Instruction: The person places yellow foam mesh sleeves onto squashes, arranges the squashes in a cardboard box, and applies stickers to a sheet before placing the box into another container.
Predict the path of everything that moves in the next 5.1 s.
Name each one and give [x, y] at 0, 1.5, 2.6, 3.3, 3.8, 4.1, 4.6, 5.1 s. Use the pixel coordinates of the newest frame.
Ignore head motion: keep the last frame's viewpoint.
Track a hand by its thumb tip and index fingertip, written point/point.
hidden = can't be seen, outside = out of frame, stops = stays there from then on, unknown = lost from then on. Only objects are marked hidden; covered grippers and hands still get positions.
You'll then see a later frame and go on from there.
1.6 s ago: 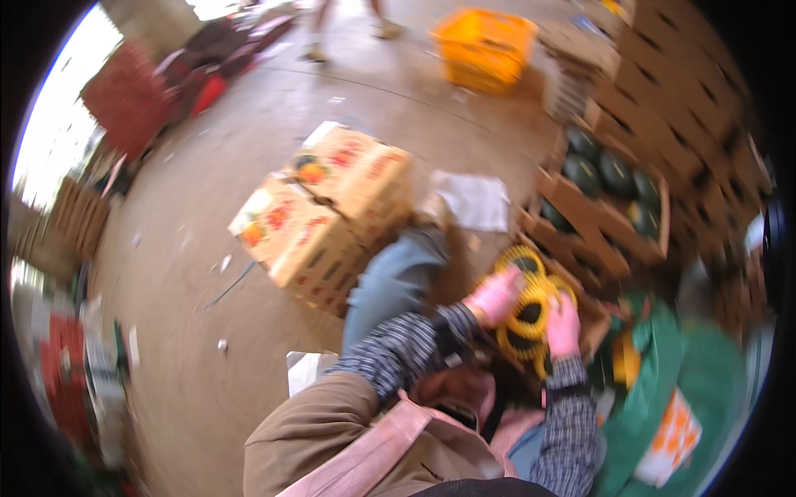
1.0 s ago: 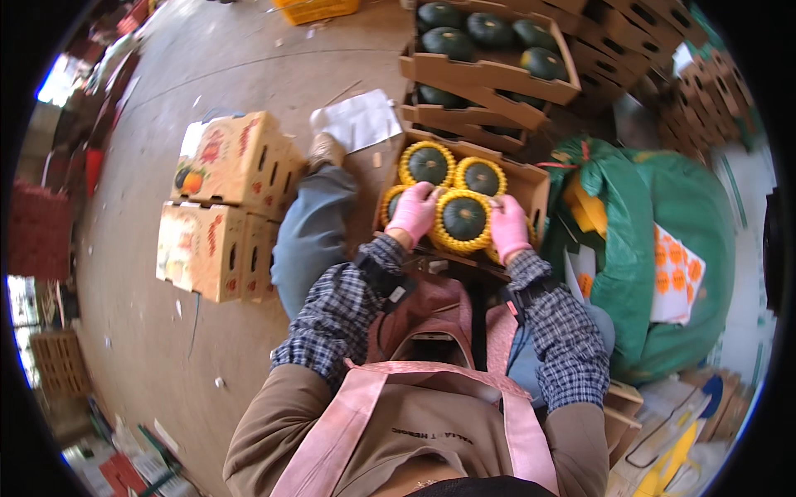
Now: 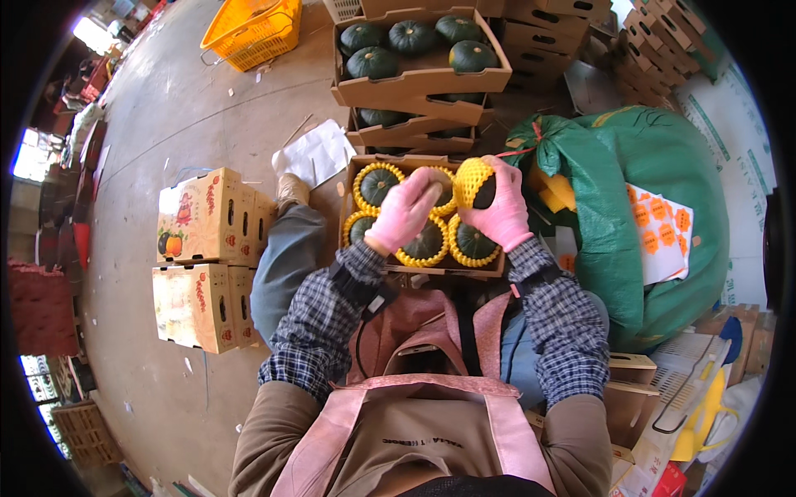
white backing sheet with one sticker: [563, 251] [563, 251] [560, 226] [442, 241] [192, 356] [270, 378] stops
orange label sticker: [566, 263] [566, 263] [574, 221] [429, 244] [416, 229] [423, 232] hidden hidden
left hand: [441, 195]/[447, 179] [477, 283]/[481, 241] [477, 228]/[482, 183] [370, 181]/[382, 163] [177, 380]/[180, 363] [223, 388]/[201, 367] [448, 289]/[420, 241] [464, 272]/[438, 224]
right hand: [462, 210]/[486, 160] [577, 249]/[562, 233] [589, 222]/[584, 206] [463, 215]/[457, 206] [429, 211]/[426, 192] [438, 214]/[437, 205] [449, 204]/[442, 189] [457, 169]/[455, 151]

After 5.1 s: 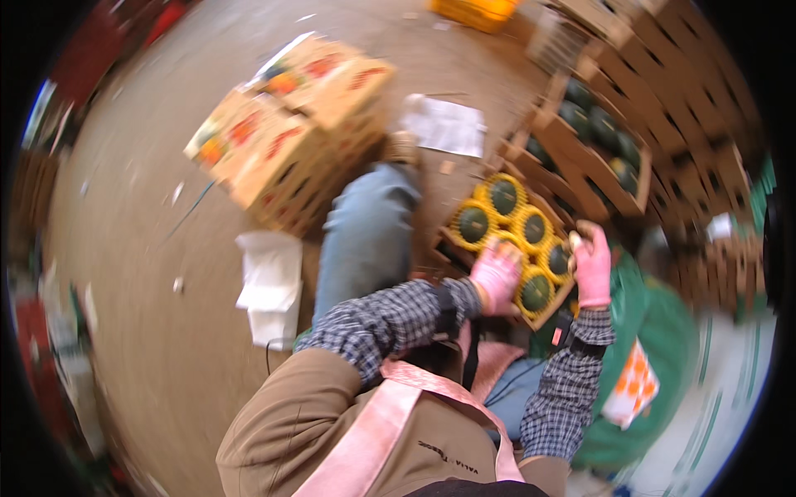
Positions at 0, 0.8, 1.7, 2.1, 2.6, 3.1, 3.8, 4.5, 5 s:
empty white backing sheet: [444, 125] [444, 125] [431, 87] [122, 234] [258, 289] [235, 344] [264, 289] stops
white sheet of large orange stickers: [632, 385] [632, 385] [632, 385] [632, 385] [656, 373] [656, 383] [634, 281] [598, 293] [585, 280]
orange label sticker: hidden hidden hidden hidden hidden hidden hidden [574, 235] [554, 223]
orange label sticker: hidden hidden hidden hidden hidden hidden hidden [540, 254] [519, 249]
left hand: [513, 310]/[521, 262] [379, 144]/[379, 134] [403, 125]/[398, 119] [132, 269]/[130, 268] [287, 313]/[272, 304] [222, 352]/[221, 355] [319, 251]/[317, 248] [390, 382]/[431, 364] [455, 309]/[496, 250]
right hand: [575, 242]/[580, 228] [618, 375]/[622, 378] [633, 352]/[642, 352] [634, 312]/[644, 309] [657, 331]/[667, 328] [667, 339]/[676, 337] [664, 332]/[689, 313] [624, 300]/[643, 292] [622, 289]/[644, 278]

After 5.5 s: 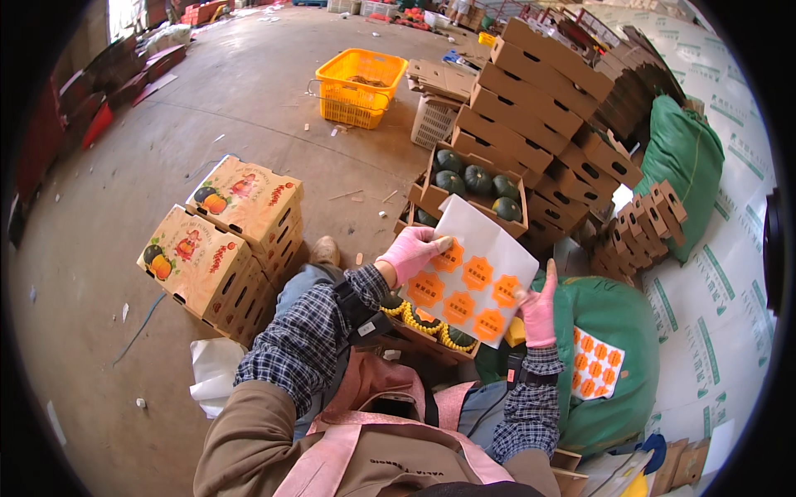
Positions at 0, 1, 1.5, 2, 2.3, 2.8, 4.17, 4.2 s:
white sheet of large orange stickers: [470, 273] [435, 320] [422, 334] [407, 369] [410, 373] [411, 368] [419, 356] [418, 355]
orange label sticker: [507, 291] [473, 317] [457, 327] [464, 340] [463, 339] [463, 337] [464, 324] [464, 324]
orange label sticker: [478, 273] [444, 300] [429, 309] [425, 349] [430, 354] [430, 350] [479, 300] [478, 299]
orange label sticker: [446, 255] [416, 286] [403, 299] [404, 334] [408, 337] [409, 333] [409, 318] [408, 318]
orange label sticker: [425, 290] [396, 319] [384, 335] [377, 360] [380, 360] [381, 357] [386, 348] [385, 348]
orange label sticker: [459, 308] [430, 334] [416, 346] [404, 378] [406, 380] [406, 376] [414, 362] [414, 362]
left hand: [450, 241]/[447, 247] [413, 284]/[415, 288] [401, 298]/[401, 308] [402, 334]/[400, 339] [406, 338]/[405, 341] [408, 334]/[407, 335] [407, 320]/[405, 325] [407, 319]/[405, 325]
right hand: [517, 288]/[544, 260] [483, 322]/[481, 314] [465, 328]/[465, 317] [479, 336]/[483, 329] [472, 337]/[474, 332] [470, 345]/[473, 339] [485, 298]/[486, 291] [484, 298]/[485, 291]

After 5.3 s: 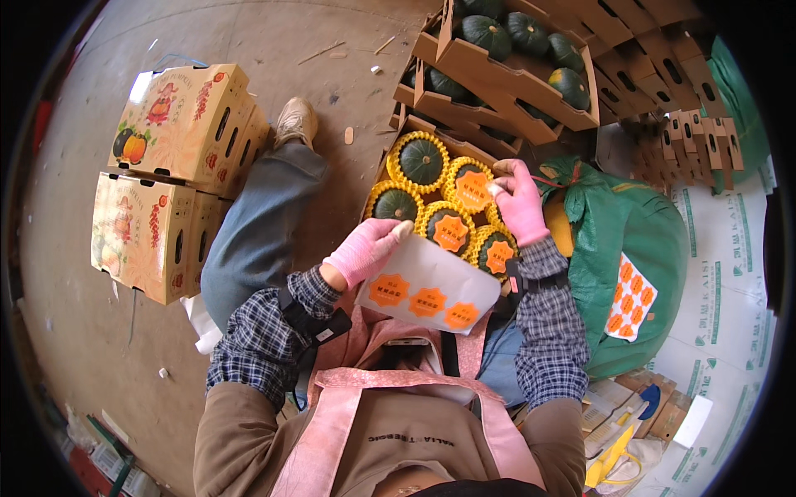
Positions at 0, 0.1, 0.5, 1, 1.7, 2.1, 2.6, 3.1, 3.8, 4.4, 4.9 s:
white sheet of large orange stickers: [428, 286] [421, 283] [417, 286] [466, 279] [318, 124] [324, 155] [410, 223] [405, 248] [424, 244] [375, 190] [269, 159]
orange label sticker: [389, 291] [384, 288] [382, 287] [394, 258] [411, 216] [398, 210] hidden hidden hidden hidden [394, 210]
orange label sticker: [427, 302] [419, 298] [416, 299] [389, 245] [335, 136] [350, 162] [389, 255] [402, 260] [418, 257] [433, 279] [430, 157]
left hand: [411, 227]/[409, 244] [414, 232]/[410, 244] [414, 234]/[410, 248] [412, 221]/[423, 227] [259, 119]/[271, 117] [286, 134]/[299, 123] [315, 146]/[328, 153] [370, 165]/[402, 174] [383, 175]/[425, 180] [291, 148]/[299, 143] [250, 141]/[245, 139]
right hand: [488, 186]/[492, 171] [489, 178]/[493, 165] [485, 192]/[490, 184] [422, 279]/[427, 258] [430, 203]/[436, 190] [408, 205]/[407, 194] [572, 206]/[580, 188] [425, 248]/[437, 224] [436, 255]/[446, 242] [457, 271]/[471, 268] [444, 150]/[444, 144]

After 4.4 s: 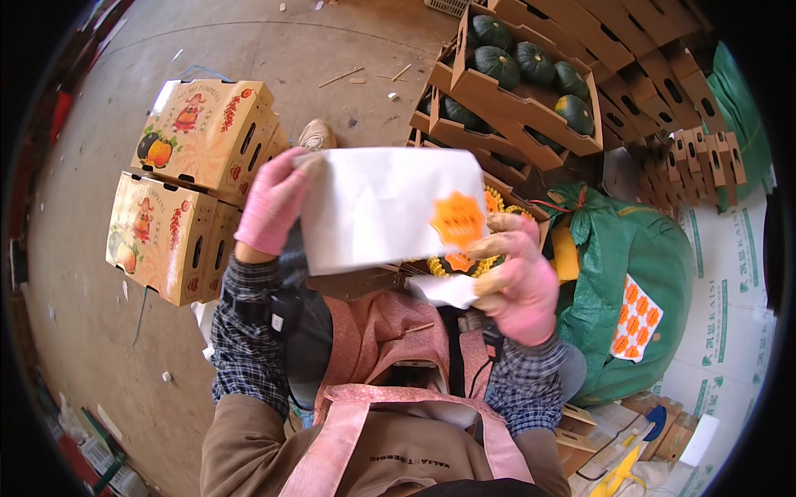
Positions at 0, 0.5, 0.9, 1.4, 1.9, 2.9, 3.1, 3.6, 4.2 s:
printed cardboard box lid: hidden hidden hidden hidden hidden [650, 435] [654, 334] [624, 283] [502, 199]
white sheet of large orange stickers: [392, 209] [292, 175] [314, 185] [361, 176] [632, 383] [606, 397] hidden hidden hidden
orange label sticker: [444, 291] [443, 181] [438, 183] [445, 186] [453, 191] [453, 191] hidden hidden hidden
left hand: [314, 165]/[321, 161] [275, 156]/[270, 154] [288, 159]/[283, 153] [350, 169]/[347, 159] [473, 339]/[491, 293] [472, 344]/[507, 296] [547, 267]/[569, 187] [445, 138]/[518, 210] [466, 122]/[458, 112]
right hand: [467, 285]/[480, 281] [456, 175]/[456, 169] [445, 189]/[447, 176] [436, 217]/[437, 179] [603, 357]/[632, 321] [672, 455]/[673, 454] [691, 403]/[693, 400] [611, 341]/[637, 351] [575, 266]/[544, 265]

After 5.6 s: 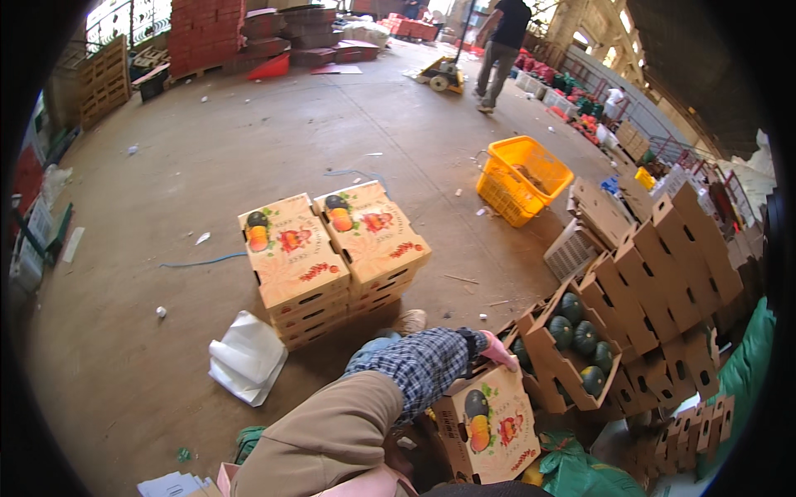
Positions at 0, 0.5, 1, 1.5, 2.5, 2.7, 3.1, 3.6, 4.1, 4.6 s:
printed cardboard box lid: [489, 422] [483, 420] [481, 425] [470, 417] [472, 373] [431, 318] [384, 206] [379, 225] [392, 233] [392, 233]
cardboard tray of bare squashes: hidden hidden hidden hidden hidden [463, 426] [463, 426] [463, 426] [460, 422] [449, 412]
left hand: [519, 373]/[509, 374] [513, 369]/[500, 369] [514, 374]/[499, 372] [453, 377]/[436, 373] [389, 316]/[412, 295] [383, 345]/[395, 326] [367, 211]/[367, 215] [341, 215]/[320, 192] [447, 364]/[442, 354] [422, 386]/[411, 379]
right hand: [509, 469]/[495, 470] [509, 466]/[502, 470] [515, 445]/[528, 454] [485, 451]/[509, 459] [510, 465]/[505, 426] [443, 424]/[476, 386] [459, 430]/[490, 391] [473, 466]/[489, 450] [478, 470]/[479, 468] [522, 492]/[527, 490]

